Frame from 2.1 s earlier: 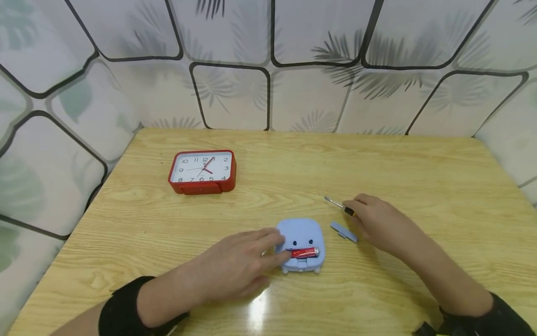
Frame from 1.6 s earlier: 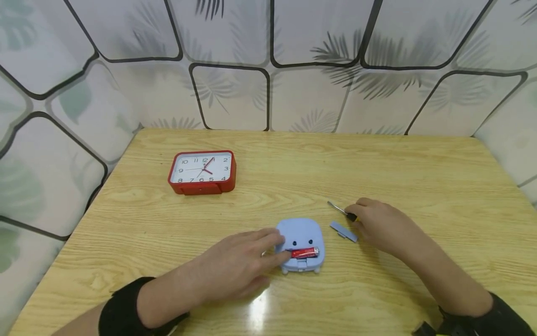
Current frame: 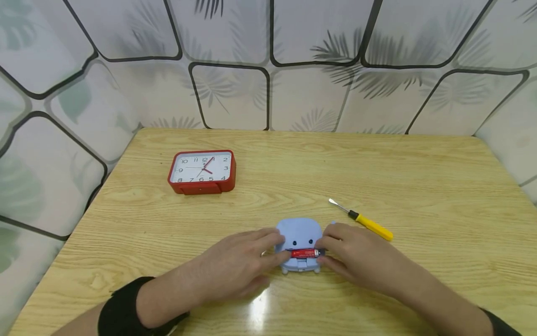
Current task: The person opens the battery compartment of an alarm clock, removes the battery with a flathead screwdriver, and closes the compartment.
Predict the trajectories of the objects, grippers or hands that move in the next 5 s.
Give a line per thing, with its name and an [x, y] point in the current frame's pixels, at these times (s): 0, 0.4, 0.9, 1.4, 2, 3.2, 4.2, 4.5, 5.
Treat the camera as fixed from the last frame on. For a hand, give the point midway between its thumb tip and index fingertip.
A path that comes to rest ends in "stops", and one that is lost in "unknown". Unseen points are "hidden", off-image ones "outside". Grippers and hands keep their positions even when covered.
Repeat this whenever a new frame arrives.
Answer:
red AA battery: [305, 253] [306, 254] [315, 252] [329, 228] [343, 215] stops
light blue battery cover: [345, 232] [345, 232] [345, 232] [345, 232] [345, 232] [345, 232] [340, 230] [338, 229] [341, 254]
right hand: [317, 257] [317, 257] [321, 251] [337, 228] [347, 217] [348, 215] [344, 241] [347, 243] [350, 256]

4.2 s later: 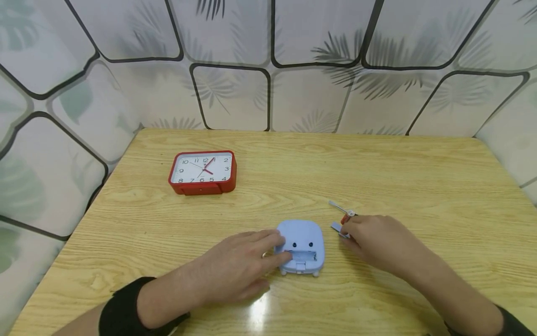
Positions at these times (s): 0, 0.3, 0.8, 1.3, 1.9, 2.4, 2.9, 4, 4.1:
light blue battery cover: [341, 231] [339, 230] [342, 255] [343, 270] [334, 254] [324, 256] [319, 258] [307, 262] [306, 263]
right hand: [345, 241] [348, 244] [351, 257] [353, 271] [344, 259] [328, 262] [325, 267] [312, 271] [312, 271]

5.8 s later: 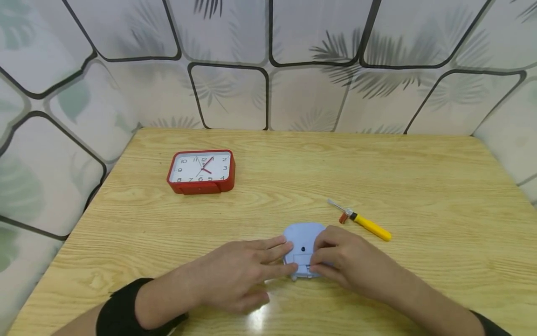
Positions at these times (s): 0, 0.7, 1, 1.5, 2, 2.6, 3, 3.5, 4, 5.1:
light blue battery cover: [305, 260] [306, 261] [306, 261] [310, 260] [311, 263] [311, 262] [310, 260] [306, 273] [305, 281] hidden
light blue alarm clock: [306, 250] [307, 250] [307, 250] [309, 250] [309, 252] [308, 251] [305, 247] [298, 258] [292, 266] [287, 266]
right hand: [312, 270] [316, 273] [316, 276] [313, 253] [307, 254] [310, 252] [308, 249] [302, 259] [300, 264] [299, 268]

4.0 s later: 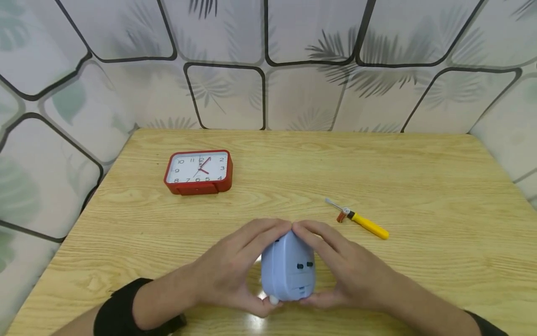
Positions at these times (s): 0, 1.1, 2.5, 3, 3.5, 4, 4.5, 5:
light blue alarm clock: [289, 266] [284, 267] [270, 252] [262, 246] [241, 231] [224, 228] [205, 233] [196, 230]
left hand: [286, 264] [283, 263] [272, 250] [266, 244] [245, 228] [231, 224] [212, 230] [212, 220]
right hand: [296, 264] [295, 268] [298, 253] [318, 236] [350, 205] [362, 222] [361, 227] [363, 230]

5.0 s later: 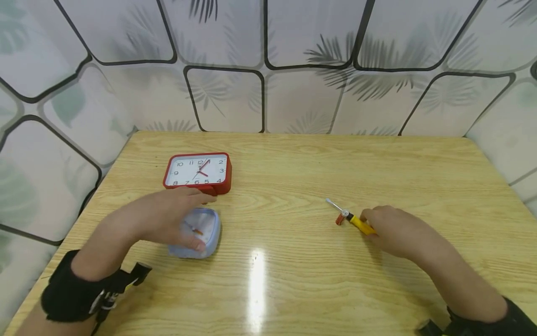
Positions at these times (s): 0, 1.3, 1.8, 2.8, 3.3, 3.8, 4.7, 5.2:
red rectangular alarm clock: [198, 175] [196, 181] [193, 185] [193, 181] [202, 174] [210, 176] [226, 191] [240, 207]
left hand: [212, 222] [193, 200] [194, 190] [195, 180] [203, 175] [211, 176] [228, 193] [241, 209]
right hand: [362, 232] [361, 233] [363, 235] [361, 234] [358, 229] [356, 219] [352, 215] [340, 225]

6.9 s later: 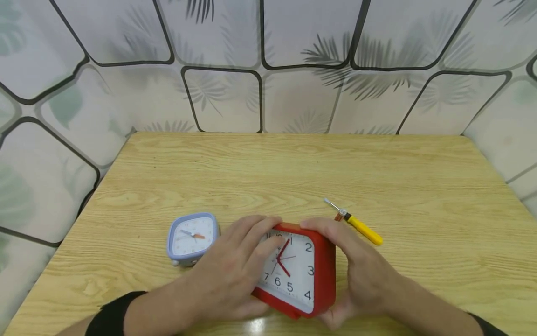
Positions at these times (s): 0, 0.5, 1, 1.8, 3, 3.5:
red rectangular alarm clock: [285, 266] [290, 275] [287, 275] [276, 279] [289, 244] [288, 253]
left hand: [282, 268] [295, 282] [291, 274] [262, 288] [265, 241] [264, 251]
right hand: [303, 265] [300, 277] [300, 282] [308, 259] [311, 255] [306, 262]

